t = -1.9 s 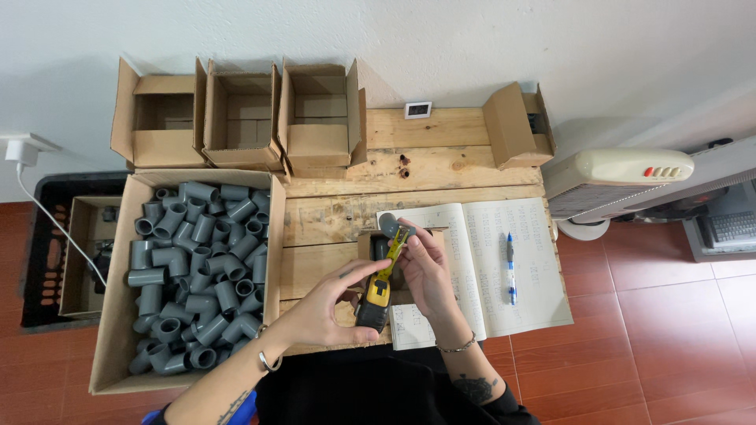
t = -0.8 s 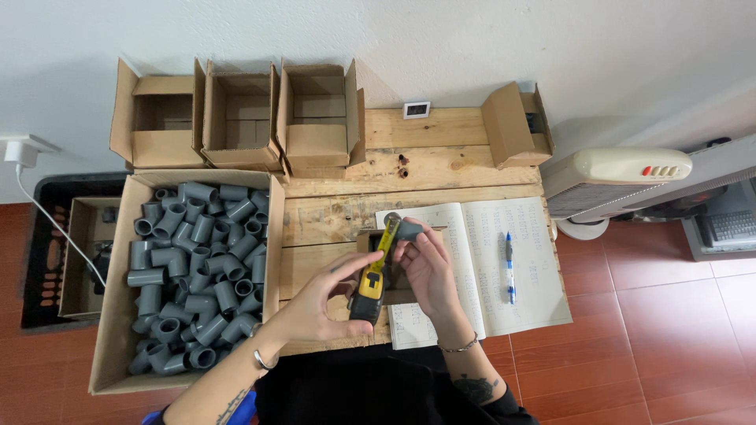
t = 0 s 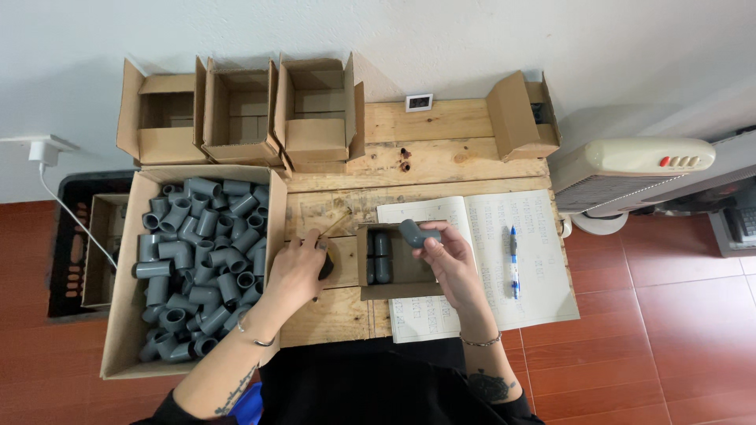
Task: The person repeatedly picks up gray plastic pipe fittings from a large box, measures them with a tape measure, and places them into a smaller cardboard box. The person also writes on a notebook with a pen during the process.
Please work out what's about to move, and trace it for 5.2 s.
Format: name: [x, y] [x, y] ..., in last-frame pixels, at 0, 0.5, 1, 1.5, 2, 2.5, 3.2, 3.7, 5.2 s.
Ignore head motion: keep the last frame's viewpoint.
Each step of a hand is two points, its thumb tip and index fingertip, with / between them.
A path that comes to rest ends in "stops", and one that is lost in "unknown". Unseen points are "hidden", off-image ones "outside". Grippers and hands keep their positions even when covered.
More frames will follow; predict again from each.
gray plastic elbow fitting: [417, 234] [404, 246] [400, 259] [396, 269] stops
blue and white pen: [514, 261] [514, 261] [514, 261] [514, 261] [514, 261] [519, 253] [610, 274] [595, 281] [521, 264]
left hand: [323, 282]/[321, 245] [377, 294]/[372, 252] [379, 314]/[367, 269] [380, 315]/[368, 272] [378, 304]/[370, 268] [374, 279]/[374, 251] [363, 265]/[370, 242] [362, 264]/[369, 242] [358, 261]/[366, 246]
right hand: [429, 239]/[424, 230] [405, 256]/[409, 235] [399, 269]/[403, 260] [410, 270]/[405, 272] [456, 253]/[446, 236] [512, 256]/[519, 234] [582, 262]/[581, 258] [571, 262]/[569, 265] [527, 248]/[521, 238]

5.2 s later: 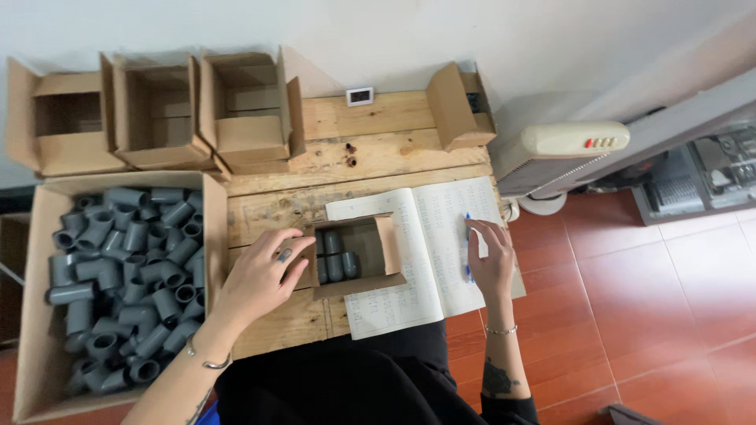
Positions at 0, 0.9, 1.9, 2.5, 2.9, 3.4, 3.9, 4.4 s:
yellow and black tape measure: [258, 263] [258, 263] hidden [278, 269] [270, 238] [302, 284] stops
gray plastic elbow fitting: hidden hidden [274, 267] [336, 227] [348, 217] [356, 214] [353, 218] [350, 219]
left hand: [306, 259]/[313, 242] [145, 286]/[143, 270] [289, 274]/[265, 263] [284, 287]/[276, 254] [289, 262]/[276, 216] [305, 313]/[318, 255] stops
right hand: [472, 231]/[466, 222] [349, 259]/[333, 259] [288, 281]/[281, 253] [332, 238]/[336, 210] [348, 227]/[352, 202] [350, 225]/[358, 198] [346, 231]/[352, 204] [344, 233]/[350, 205]

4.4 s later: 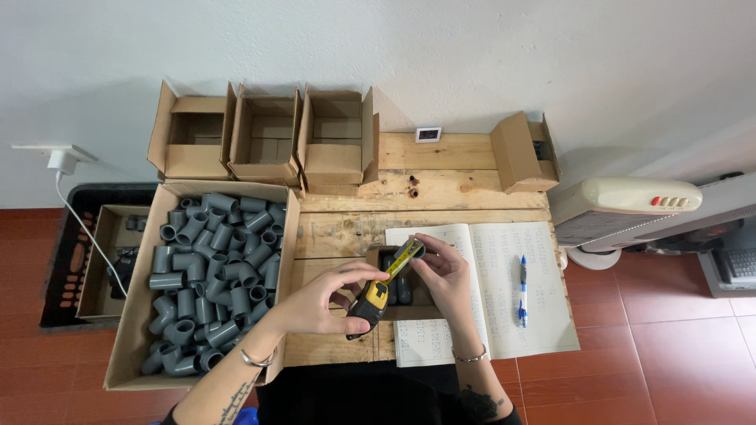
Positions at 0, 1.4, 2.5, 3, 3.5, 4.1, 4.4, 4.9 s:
right hand: [409, 260]/[417, 235] [409, 262]/[418, 238] [420, 255]/[416, 240] [421, 255]/[416, 240] [421, 255]/[417, 239] [435, 250]/[420, 236] stops

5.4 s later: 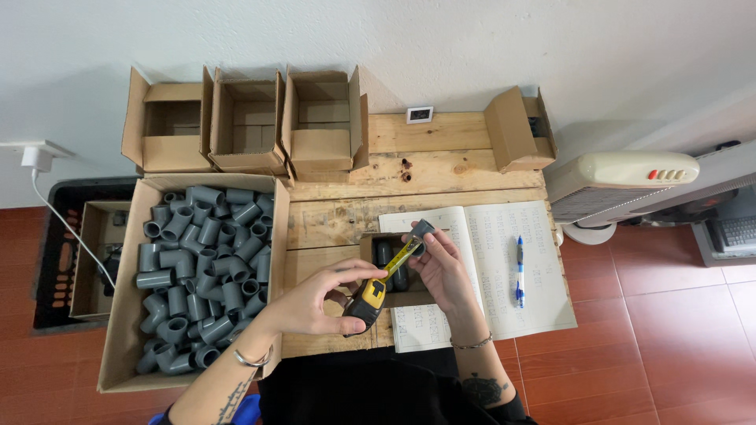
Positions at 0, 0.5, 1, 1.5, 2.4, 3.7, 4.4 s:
gray plastic elbow fitting: [421, 233] [413, 236] [403, 239] stops
left hand: [367, 332]/[383, 277] [375, 328]/[387, 270] [378, 328]/[388, 270] [378, 329]/[389, 270] [377, 330]/[388, 270] [381, 330]/[388, 260] [382, 330]/[388, 258]
right hand: [428, 236]/[415, 223] [425, 235]/[409, 220] [417, 244]/[401, 227] [417, 246]/[403, 229] [416, 246]/[403, 229] [406, 249]/[411, 231] [409, 246]/[410, 229]

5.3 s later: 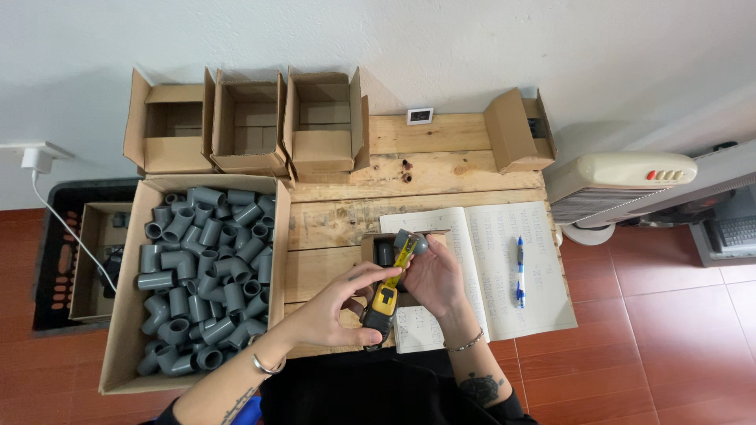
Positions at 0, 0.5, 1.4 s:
left hand: [383, 337]/[402, 274] [383, 337]/[402, 275] [383, 336]/[392, 261]
right hand: [428, 237]/[415, 247] [428, 238]/[417, 247] [427, 236]/[409, 223]

